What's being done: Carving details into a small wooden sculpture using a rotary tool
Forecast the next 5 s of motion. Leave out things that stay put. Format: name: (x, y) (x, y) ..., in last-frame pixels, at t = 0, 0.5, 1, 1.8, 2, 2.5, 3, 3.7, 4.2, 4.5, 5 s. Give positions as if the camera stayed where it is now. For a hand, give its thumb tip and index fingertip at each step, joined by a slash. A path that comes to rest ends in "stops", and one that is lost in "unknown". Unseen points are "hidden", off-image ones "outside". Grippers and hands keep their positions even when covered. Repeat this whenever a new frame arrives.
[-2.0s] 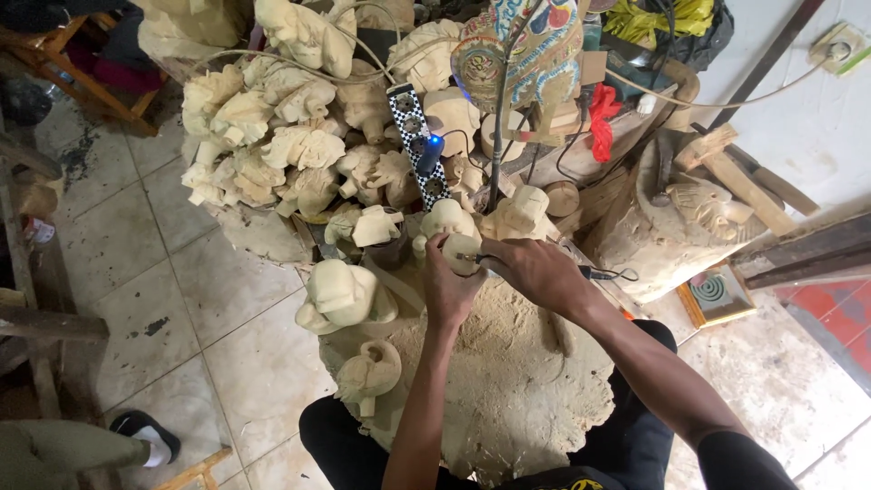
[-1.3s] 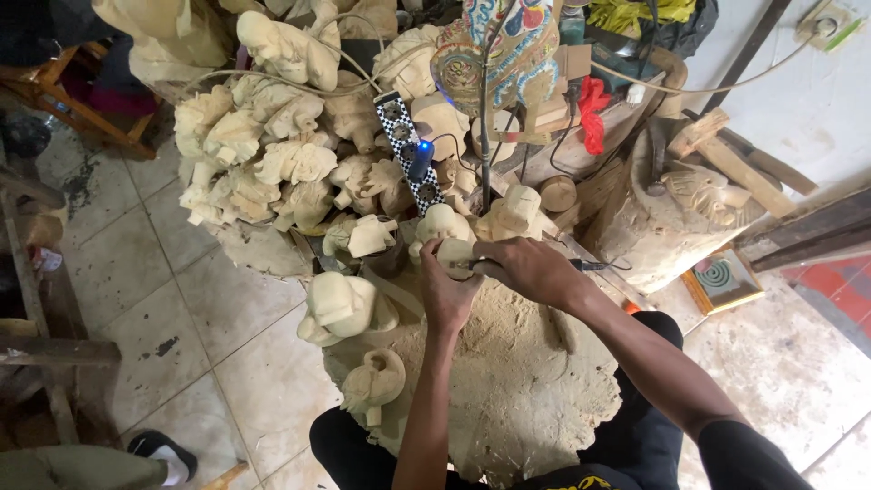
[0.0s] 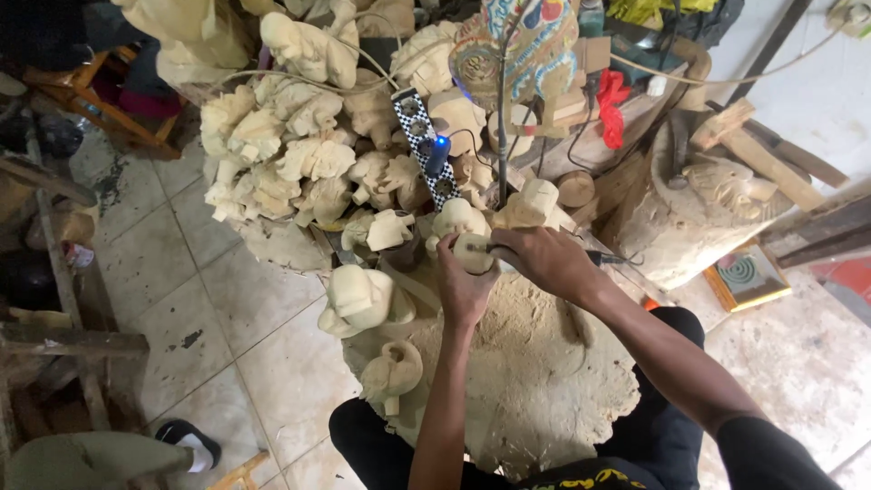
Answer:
corded rotary carving tool: (533, 253) (528, 254) (533, 251) (535, 250) (535, 254) (537, 254) (538, 251) (543, 250) (539, 251) (540, 251) (523, 237)
right hand: (496, 254)/(487, 244) (490, 260)/(483, 250) (491, 255)/(482, 244) (495, 253)/(488, 242) (494, 255)/(488, 247) (495, 257)/(490, 248) (500, 247)/(494, 240) (507, 249)/(502, 245) (508, 254)/(498, 245) (509, 250)/(501, 244) (484, 239)/(479, 232)

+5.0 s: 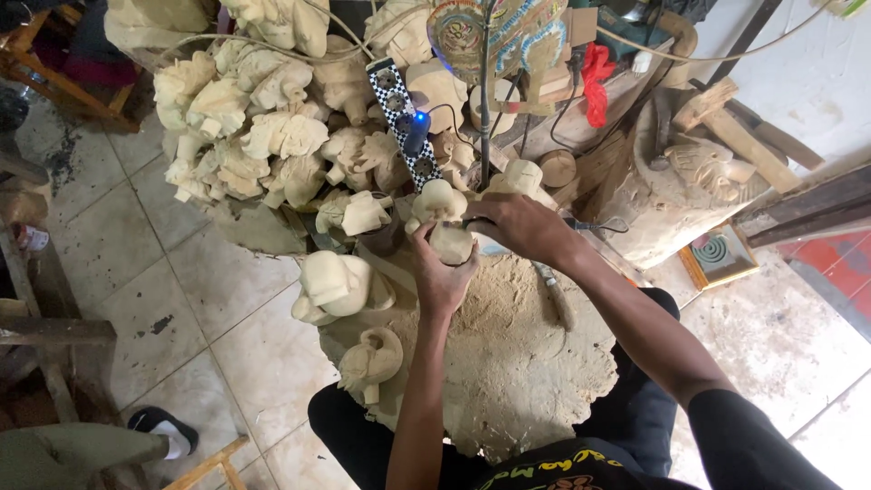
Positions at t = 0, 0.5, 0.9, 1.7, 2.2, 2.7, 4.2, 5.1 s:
corded rotary carving tool: (506, 222) (519, 229) (519, 235) (517, 242) (519, 239) stops
left hand: (480, 249)/(434, 221) (478, 262)/(441, 217) (482, 263)/(447, 221) stops
right hand: (466, 224)/(460, 216) (479, 227)/(481, 219) (480, 236)/(482, 231) (483, 246)/(484, 243) (486, 245)/(485, 241) (483, 239)/(485, 238) (482, 234)/(477, 230) (486, 236)/(477, 227)

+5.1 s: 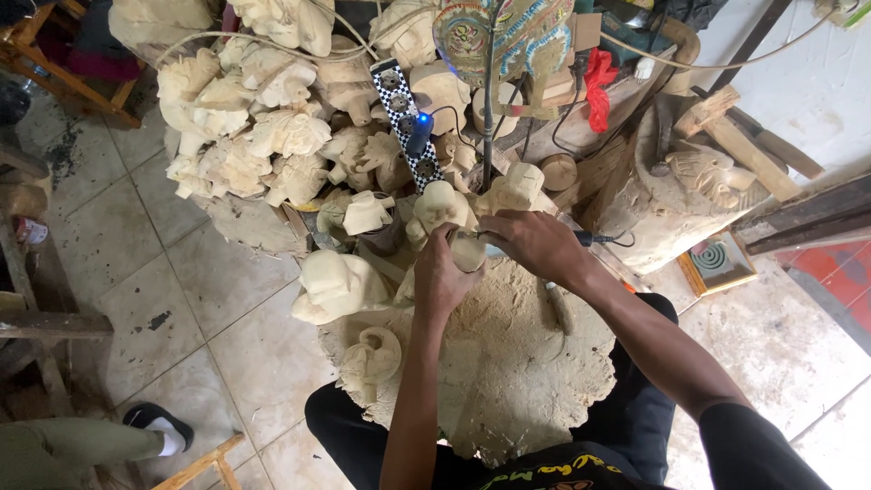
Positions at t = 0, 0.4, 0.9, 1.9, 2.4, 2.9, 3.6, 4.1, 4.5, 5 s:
right hand: (488, 239)/(479, 229) (482, 232)/(474, 224) (482, 236)/(477, 231) (480, 238)/(472, 232) (483, 246)/(474, 236) (478, 247)/(471, 240) (485, 231)/(486, 228) (482, 241)/(480, 239) (479, 242)/(482, 246) (473, 249)/(474, 251)

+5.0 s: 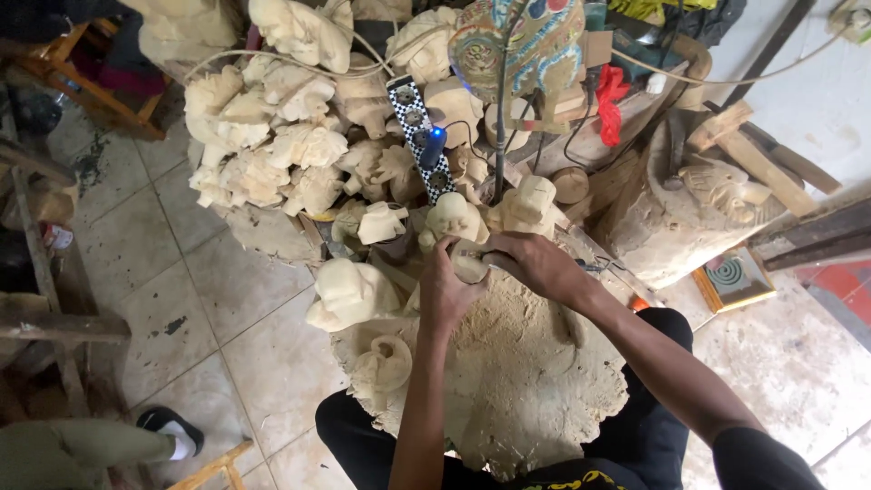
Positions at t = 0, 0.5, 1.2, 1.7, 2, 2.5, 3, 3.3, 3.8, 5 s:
small pale wooden sculpture: (470, 265) (468, 264) (464, 264) (464, 267) (465, 267) (462, 263) (456, 260) (446, 264) (451, 260) (453, 260)
corded rotary carving tool: (524, 260) (526, 260) (525, 255) (523, 260) (521, 266) (526, 274) (526, 267) (513, 275) stops
left hand: (492, 276)/(456, 237) (489, 275)/(454, 237) (489, 276)/(451, 235) (489, 273)/(450, 233) (489, 275)/(452, 234) (487, 278)/(450, 236) (482, 270)/(447, 233) (470, 268)/(434, 237) (474, 270)/(441, 234) (477, 266)/(445, 229)
right hand: (483, 260)/(485, 261) (486, 264)/(487, 268) (493, 253)/(496, 252) (491, 259)/(492, 260) (492, 267)/(493, 266) (498, 273)/(497, 273) (501, 268)/(500, 258) (484, 272)/(485, 269) (488, 265)/(493, 263) (483, 264)/(484, 259)

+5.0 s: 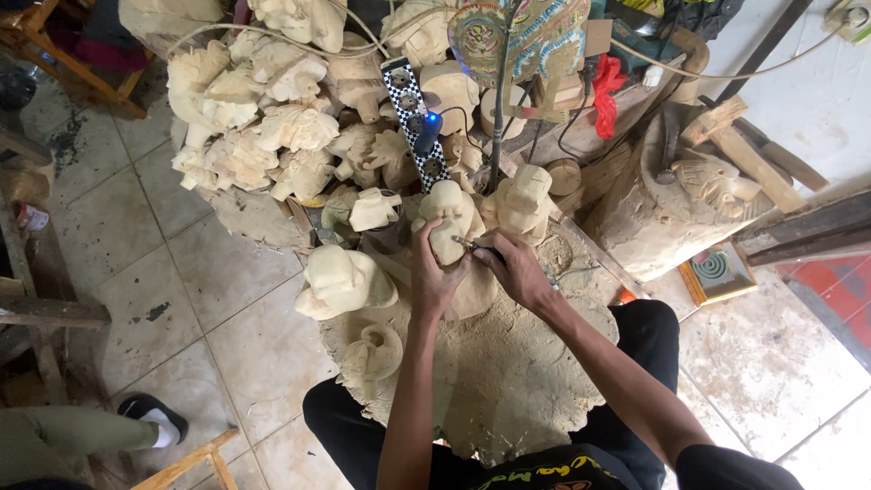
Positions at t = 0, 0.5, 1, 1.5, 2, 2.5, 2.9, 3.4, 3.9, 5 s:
left hand: (471, 256)/(440, 217) (469, 259)/(440, 219) (470, 260)/(440, 218) (473, 266)/(441, 219) (479, 271)/(440, 218) stops

